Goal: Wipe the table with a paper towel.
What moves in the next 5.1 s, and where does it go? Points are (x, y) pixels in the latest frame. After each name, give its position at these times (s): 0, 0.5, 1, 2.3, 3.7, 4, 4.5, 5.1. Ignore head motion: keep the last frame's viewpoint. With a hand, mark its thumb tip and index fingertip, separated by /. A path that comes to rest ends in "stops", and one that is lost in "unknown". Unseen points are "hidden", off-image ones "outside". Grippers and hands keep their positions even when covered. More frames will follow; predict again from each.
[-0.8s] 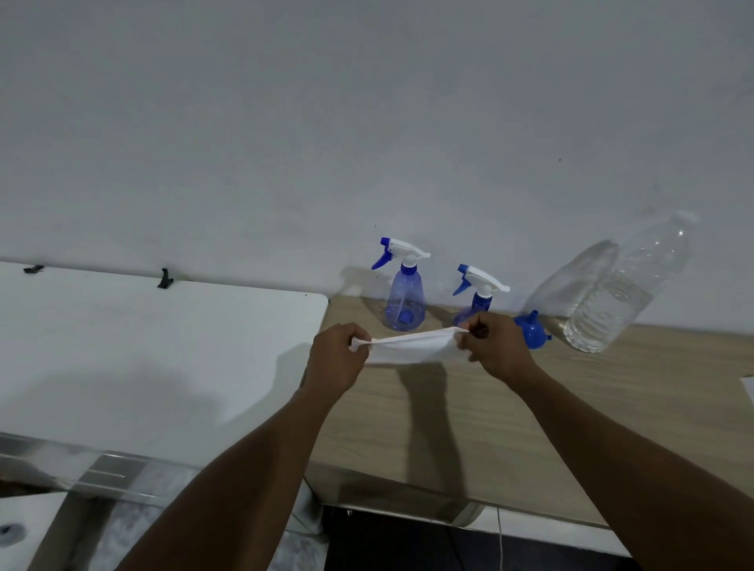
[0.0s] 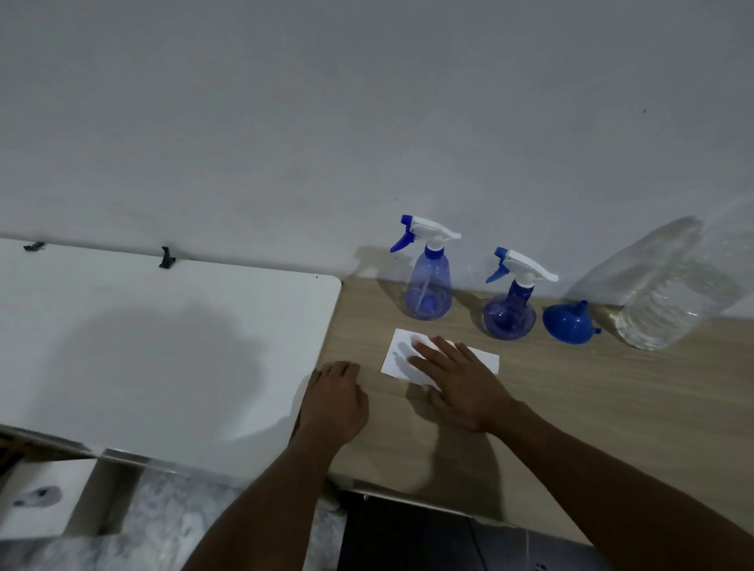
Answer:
folded white paper towel: (436, 359) (438, 351) (440, 349) (694, 410) (347, 406) (385, 439) (591, 483) (639, 507)
left hand: (359, 385)/(355, 362) (369, 382)/(359, 374) (390, 373)/(386, 349) (564, 416)/(558, 402) (264, 430)/(273, 431) (322, 461)/(326, 460) (524, 521)/(519, 507) (498, 567)/(494, 534)
right hand: (422, 386)/(409, 353) (429, 362)/(418, 337) (426, 355)/(414, 337) (677, 424)/(697, 409) (326, 431)/(337, 386) (373, 474)/(375, 422) (587, 522)/(579, 460) (591, 512)/(637, 490)

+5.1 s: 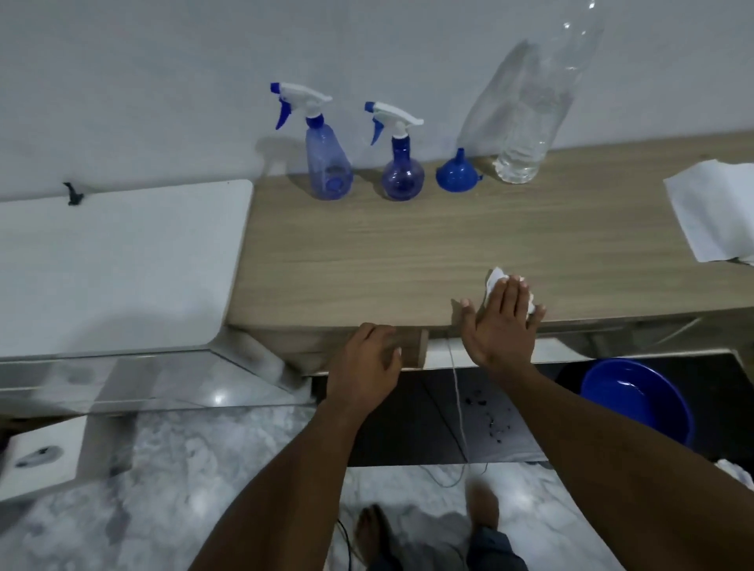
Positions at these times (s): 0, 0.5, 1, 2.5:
folded white paper towel: (504, 290) (313, 300) (308, 309) outside
left hand: (397, 348)/(394, 330) (250, 376)/(249, 363) (236, 385)/(238, 368) outside
right hand: (468, 300)/(506, 282) (283, 321)/(320, 291) (322, 334)/(311, 319) outside

